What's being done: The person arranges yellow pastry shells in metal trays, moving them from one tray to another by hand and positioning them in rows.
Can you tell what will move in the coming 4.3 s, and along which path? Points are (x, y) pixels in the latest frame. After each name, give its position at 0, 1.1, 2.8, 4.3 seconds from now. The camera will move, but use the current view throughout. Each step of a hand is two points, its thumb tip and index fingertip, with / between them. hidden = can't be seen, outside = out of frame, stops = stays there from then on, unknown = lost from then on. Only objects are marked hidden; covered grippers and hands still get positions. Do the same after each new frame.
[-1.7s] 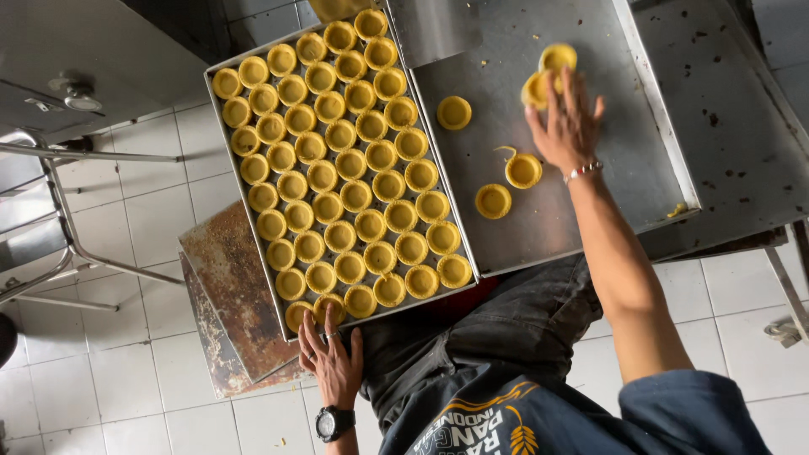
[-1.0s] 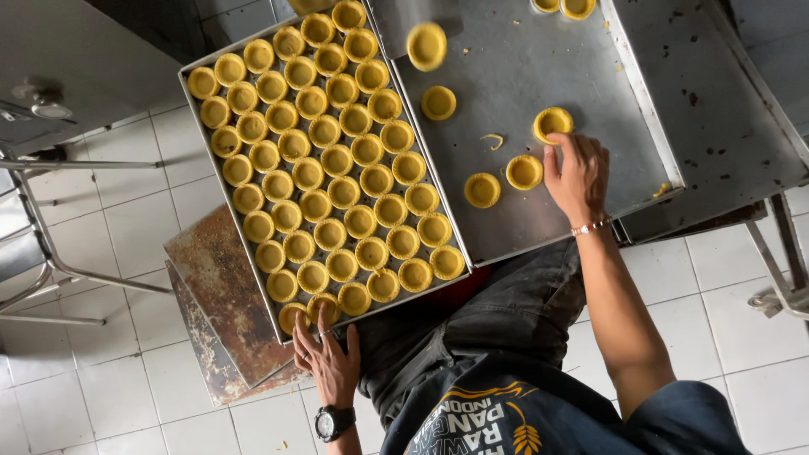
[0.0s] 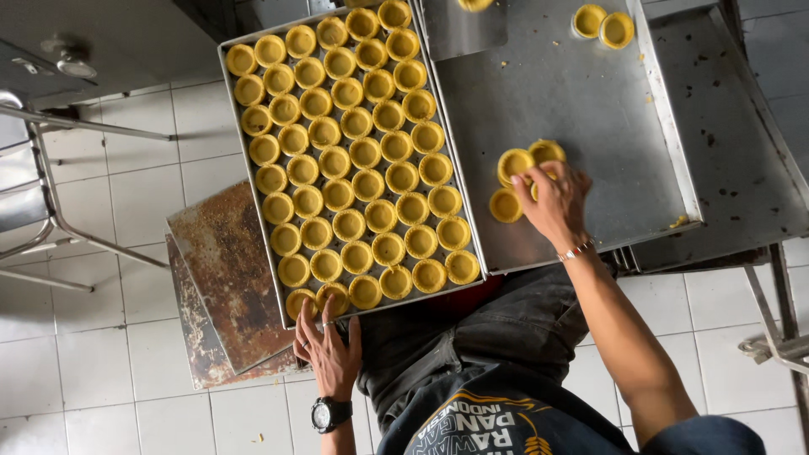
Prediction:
metal tray filled with pastry shells: (350, 162) (342, 206) outside hidden
yellow pastry shell: (516, 167) (540, 188) stops
yellow pastry shell: (546, 157) (577, 177) stops
left hand: (354, 321)/(330, 299) (254, 317)/(276, 329) outside/(762, 394) (523, 261)/(518, 256)
right hand: (512, 178)/(524, 179) (462, 240)/(478, 247) outside unknown

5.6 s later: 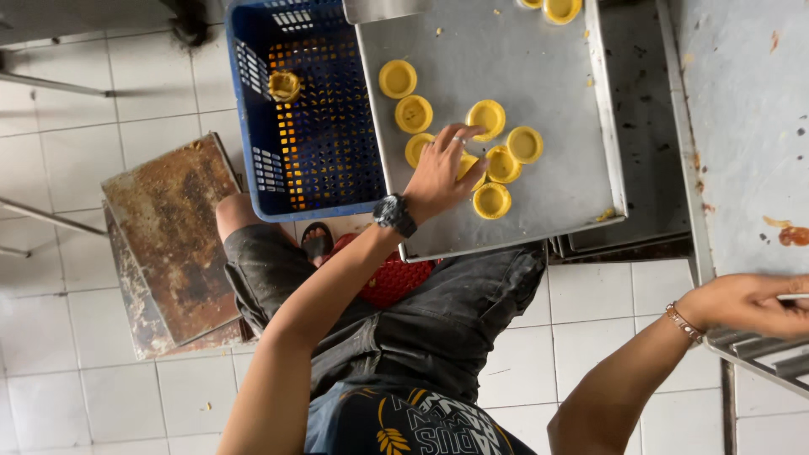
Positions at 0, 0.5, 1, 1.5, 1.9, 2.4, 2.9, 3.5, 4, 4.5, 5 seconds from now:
stained metal tray: (752, 139) (641, 133) (60, 143) (249, 168) (265, 144) (242, 121) stops
yellow pastry shell: (413, 114) (413, 114) (413, 114) (413, 114) (413, 114) (413, 114) (413, 114) (413, 114) (413, 114) (421, 161) (325, 175)
yellow pastry shell: (397, 78) (397, 78) (397, 78) (397, 78) (397, 78) (393, 119) (322, 202) (322, 202) (311, 200) (264, 119) outside
yellow pastry shell: hidden hidden (400, 69) (424, 94) (302, 177) (210, 164) (238, 136) outside stops
yellow pastry shell: hidden hidden (398, 90) (398, 90) (399, 86) (315, 148) (289, 149) outside stops
yellow pastry shell: hidden hidden hidden hidden hidden hidden outside (358, 31) (302, 142) (310, 122) outside
yellow pastry shell: hidden hidden hidden hidden hidden hidden outside outside (353, 51) (311, 204) (311, 204)
left hand: (485, 162)/(482, 131) (453, 175)/(440, 107) (41, 305)/(36, 310) (165, 245)/(163, 235) (174, 204)/(180, 208) (252, 191)/(225, 165) (283, 169)/(282, 140) outside (327, 248)/(328, 218) (309, 154)/(299, 117) (271, 8)/outside
right hand: outside/(795, 295) (709, 264)/(732, 267) (434, 92)/(440, 88) (431, 98)/(446, 103) (413, 101)/(432, 79) (408, 123)/(422, 101) outside (378, 41)/(394, 46) (404, 74)/(416, 56) (429, 157)/(445, 144) (440, 171)/(441, 153)

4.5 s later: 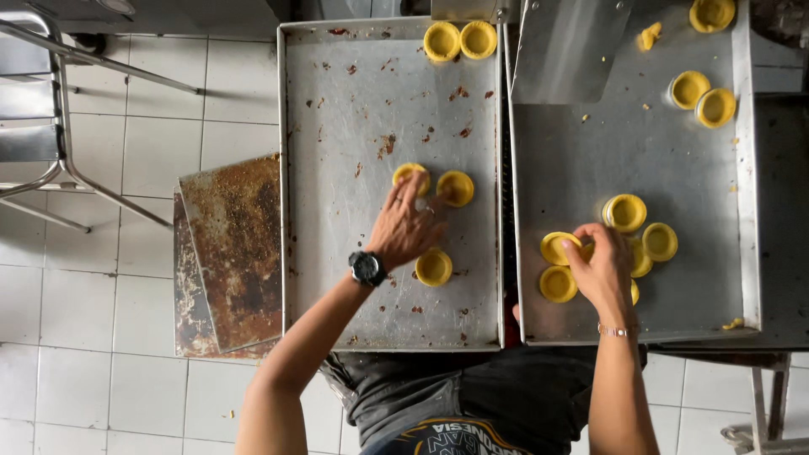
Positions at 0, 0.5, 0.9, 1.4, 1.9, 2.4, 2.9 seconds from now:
yellow pastry shell: (624, 212) (624, 212) (624, 212) (624, 212) (624, 212) (626, 218) (613, 230)
yellow pastry shell: (599, 262) (599, 262) (599, 262) (596, 268) (428, 235) (386, 210) (388, 235)
yellow pastry shell: (659, 241) (659, 241) (659, 241) (659, 241) (659, 241) (672, 247) (686, 253)
yellow pastry shell: (557, 283) (557, 283) (565, 277) (478, 280) (478, 280) (478, 280) (439, 248)
yellow pastry shell: (560, 248) (445, 235) (419, 201) (350, 208) (307, 40) (318, 48) (318, 48)
yellow pastry shell: (411, 179) (375, 45) (376, 47) stops
yellow pastry shell: (455, 190) (409, 44) (410, 43) (412, 42) (414, 40) hidden hidden
yellow pastry shell: (434, 267) (434, 267) (434, 267) (391, 225) (341, 42) (349, 51) (349, 51)
left hand: (446, 220)/(446, 183) (430, 68)/(407, 34) (424, 242)/(422, 214) (388, 247)/(384, 214) (366, 65)/(339, 36) (416, 259)/(409, 225) (434, 280)/(435, 249)
right hand: (563, 242)/(583, 232) (573, 259)/(579, 243) (564, 277)/(578, 271) (598, 277)/(614, 260) (606, 238)/(608, 227) (642, 216)/(653, 218) (702, 261)/(697, 265)

